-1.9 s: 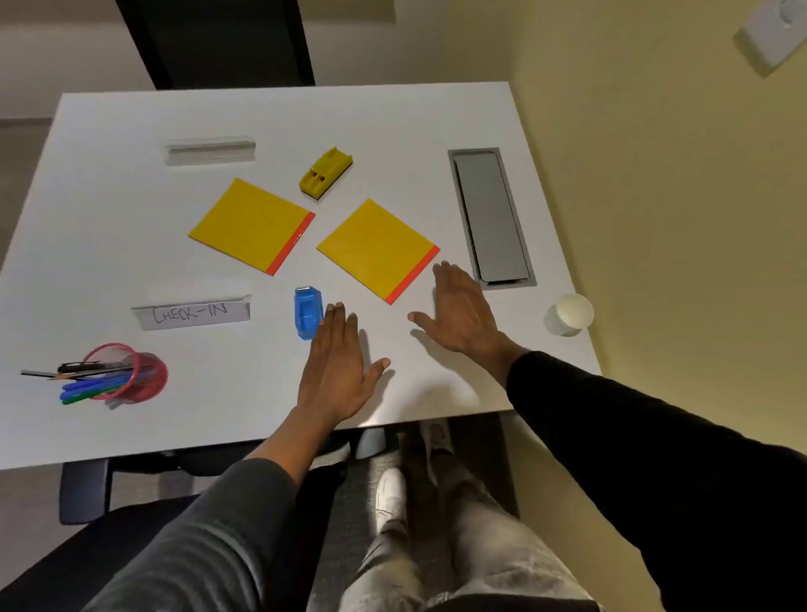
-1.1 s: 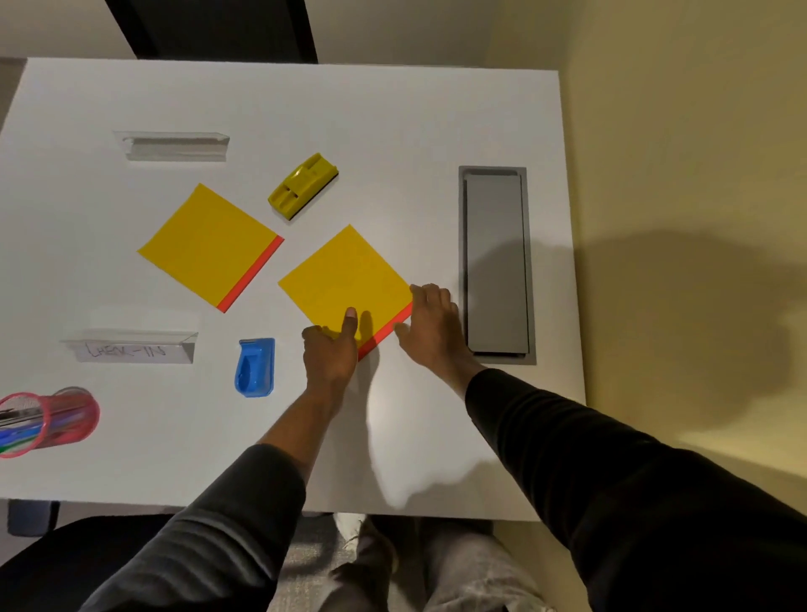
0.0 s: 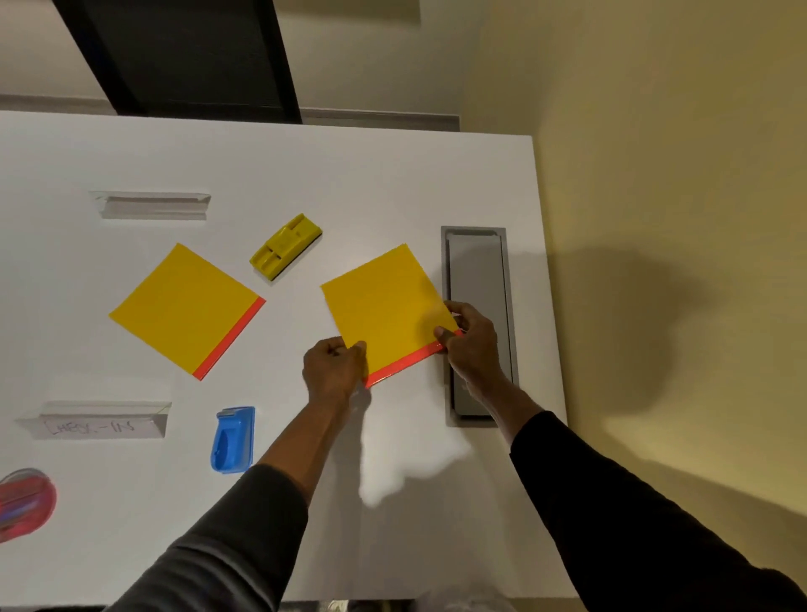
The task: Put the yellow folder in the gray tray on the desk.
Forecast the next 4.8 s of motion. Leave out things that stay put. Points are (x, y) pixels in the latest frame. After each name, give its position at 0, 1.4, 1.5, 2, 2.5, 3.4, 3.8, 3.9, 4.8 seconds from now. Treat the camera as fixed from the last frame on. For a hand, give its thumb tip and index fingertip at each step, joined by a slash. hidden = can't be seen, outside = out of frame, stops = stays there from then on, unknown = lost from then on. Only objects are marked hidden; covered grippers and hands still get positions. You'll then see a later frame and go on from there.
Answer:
yellow folder with red spine: (390, 313) (503, 277) (504, 277) (516, 272) stops
yellow folder with red spine: (187, 310) (187, 310) (187, 310) (187, 310) (187, 310) (185, 309) (182, 313) (182, 308) (384, 268)
left hand: (366, 344)/(361, 347) (520, 307)/(476, 283) (520, 308)/(478, 284) (452, 323)/(420, 297) (245, 349)/(216, 351) (199, 327)/(175, 355) (191, 363)/(180, 376) (188, 363)/(184, 377) (338, 284)/(326, 275)
right hand: (443, 326)/(451, 305) (519, 323)/(544, 307) (519, 321)/(544, 307) (484, 327)/(501, 294) (304, 337)/(300, 309) (228, 333)/(244, 299) (230, 305)/(230, 280) (222, 300)/(221, 270) (446, 299)/(461, 278)

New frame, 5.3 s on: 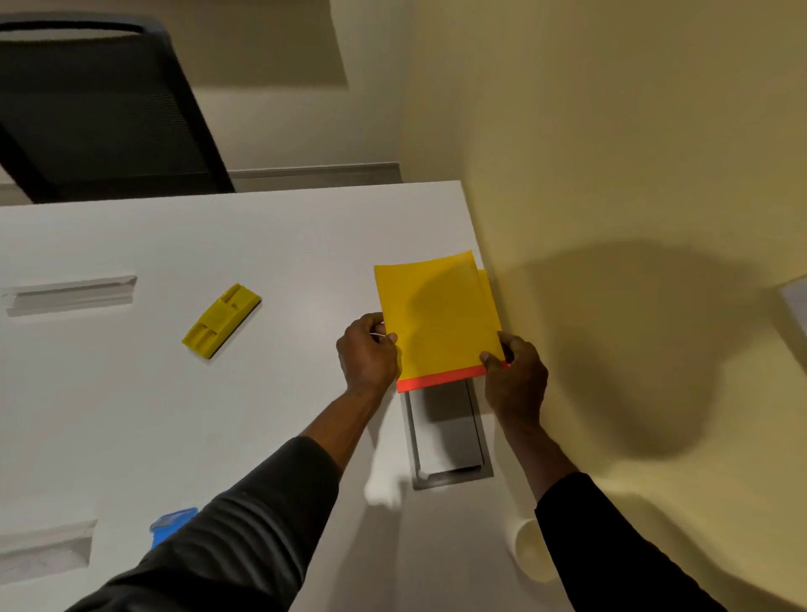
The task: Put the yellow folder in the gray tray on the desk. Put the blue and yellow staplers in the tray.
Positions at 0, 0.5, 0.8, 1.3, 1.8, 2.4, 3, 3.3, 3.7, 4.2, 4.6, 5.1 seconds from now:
yellow folder with red spine: (439, 321) (451, 319) (450, 316) (452, 318) stops
blue stapler: (173, 525) (173, 525) (173, 525) (173, 525) (173, 525) (173, 525) (173, 525) (173, 525) (173, 525) (171, 548) (177, 542) (254, 470)
left hand: (385, 334)/(378, 315) (410, 328)/(401, 310) (412, 329)/(407, 313) (425, 335)/(415, 325) (434, 332)/(417, 328) (436, 335)/(413, 323) (423, 352)/(397, 329) (339, 370)/(326, 360) (211, 498)/(189, 484) (187, 599)/(164, 583) outside/(158, 577) (197, 509)/(218, 475)
right hand: (484, 354)/(501, 335) (496, 349)/(508, 332) (500, 345)/(500, 330) (490, 356)/(500, 338) (488, 364)/(499, 345) (495, 368)/(500, 349) (475, 357)/(481, 329) (389, 352)/(387, 327) (265, 436)/(252, 414) (156, 566)/(174, 502) (148, 567)/(183, 507) (249, 480)/(267, 438)

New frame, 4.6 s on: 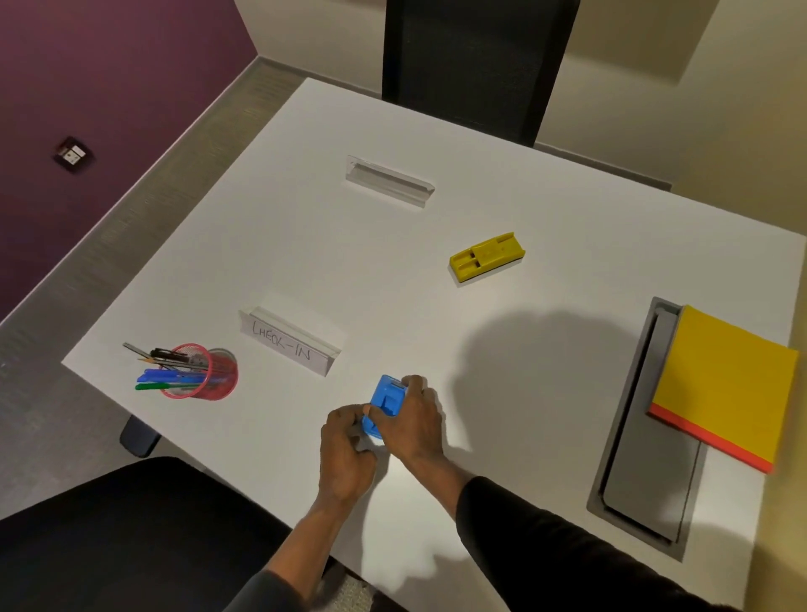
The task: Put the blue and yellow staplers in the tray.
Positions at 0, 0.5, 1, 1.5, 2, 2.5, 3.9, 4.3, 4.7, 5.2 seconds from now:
blue stapler: (385, 404) (462, 393) (588, 418) (658, 458) (700, 521) (697, 520) (722, 506) (728, 502) (714, 504) (714, 504)
yellow stapler: (487, 256) (487, 256) (501, 250) (528, 274) (689, 432) (737, 469) (735, 475) (734, 472) (718, 468) (718, 468)
left hand: (353, 454)/(369, 419) (421, 393)/(449, 379) (486, 287)/(481, 246) (524, 306)/(516, 278) (654, 436)/(679, 411) (704, 457)/(731, 441) (680, 459)/(719, 445) (658, 464)/(713, 433) (590, 458)/(615, 418) (365, 439)/(339, 383)
right hand: (370, 408)/(403, 383) (467, 398)/(493, 375) (585, 420)/(628, 403) (659, 460)/(709, 458) (697, 510)/(753, 533) (710, 506)/(748, 541) (691, 489)/(773, 522) (692, 492)/(785, 523) (658, 463)/(750, 466) (440, 440)/(456, 378)

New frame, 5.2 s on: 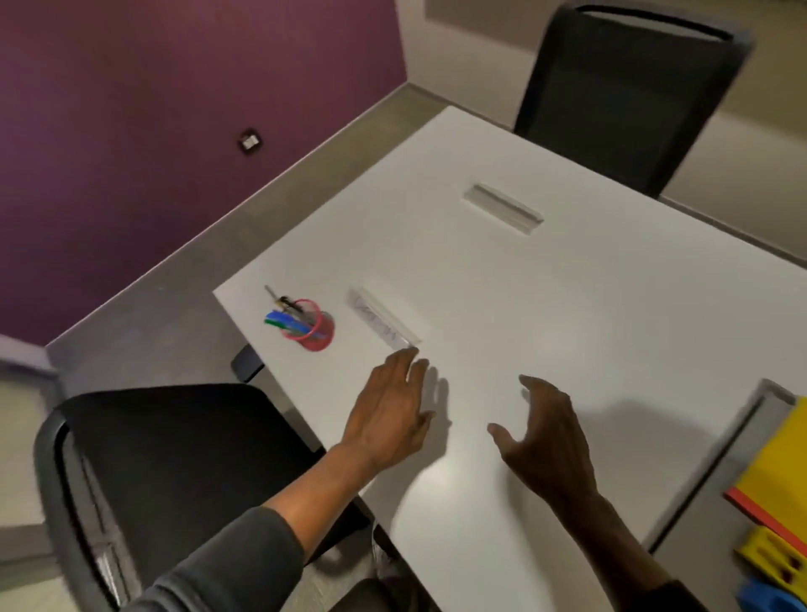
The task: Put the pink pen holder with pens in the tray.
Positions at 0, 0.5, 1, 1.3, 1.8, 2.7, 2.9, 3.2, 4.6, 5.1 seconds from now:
pink pen holder with pens: (308, 326) (308, 326) (308, 326) (307, 322) (352, 342) outside outside outside outside outside
left hand: (430, 412)/(421, 359) (285, 359)/(255, 346) (273, 365)/(272, 327) (280, 368)/(292, 330) (332, 379)/(334, 340) outside/(729, 593) outside outside outside outside
right hand: (496, 435)/(524, 386) (323, 400)/(356, 357) (293, 360)/(327, 314) (285, 342)/(311, 312) (322, 358)/(364, 332) outside outside outside outside outside

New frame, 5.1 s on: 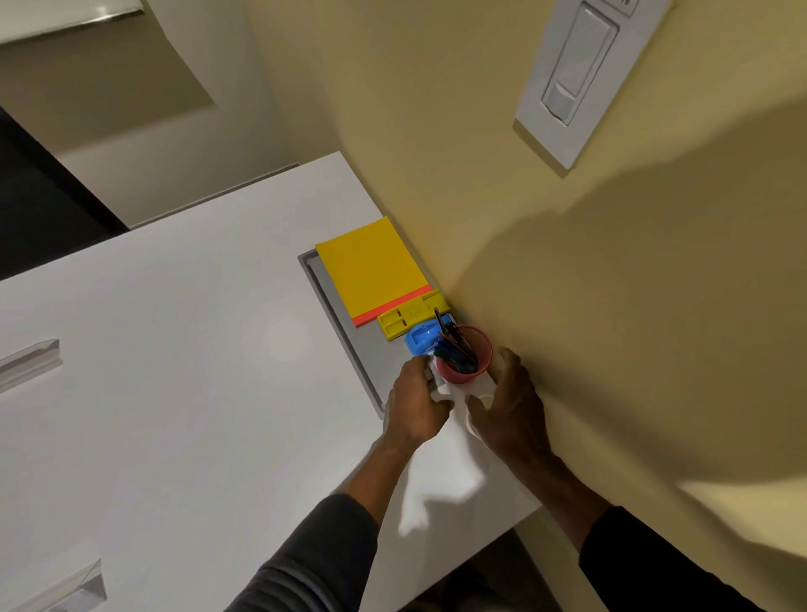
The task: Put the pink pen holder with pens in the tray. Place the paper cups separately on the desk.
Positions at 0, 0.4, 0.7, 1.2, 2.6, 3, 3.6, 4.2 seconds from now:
white paper cup: (487, 421) (487, 421) (488, 420) (430, 481) outside outside outside outside
white paper cup: (479, 426) (479, 426) (480, 428) (415, 503) outside outside outside outside
left hand: (453, 407)/(430, 367) (465, 462)/(452, 411) (471, 471)/(466, 414) (443, 521)/(410, 469) outside outside outside outside
right hand: (471, 402)/(503, 356) (483, 465)/(518, 411) (476, 449)/(494, 404) (416, 520)/(428, 496) outside outside outside outside/(71, 592)

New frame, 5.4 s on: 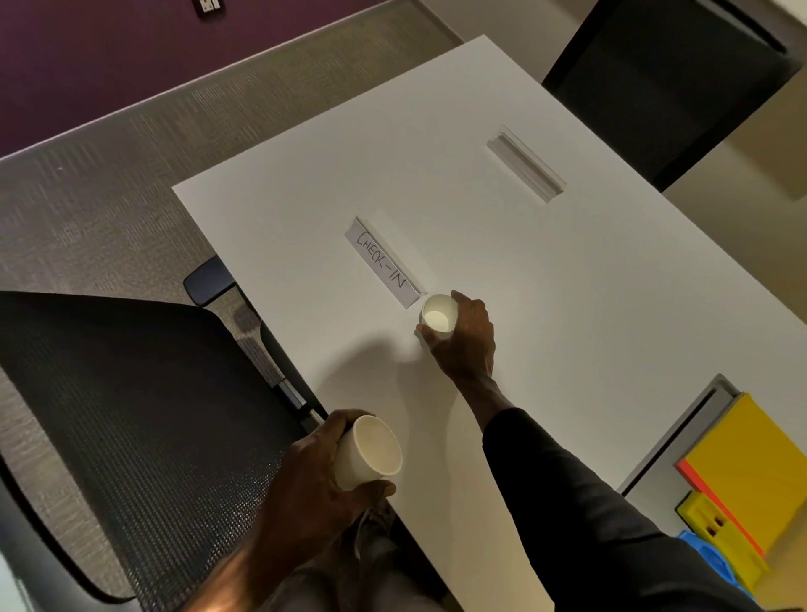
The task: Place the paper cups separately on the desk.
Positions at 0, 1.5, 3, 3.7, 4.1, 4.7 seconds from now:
white paper cup: (367, 454) outside outside outside outside outside
left hand: (397, 495)/(374, 424) (31, 576)/outside outside outside outside outside
right hand: (419, 333)/(458, 297) outside outside outside outside outside

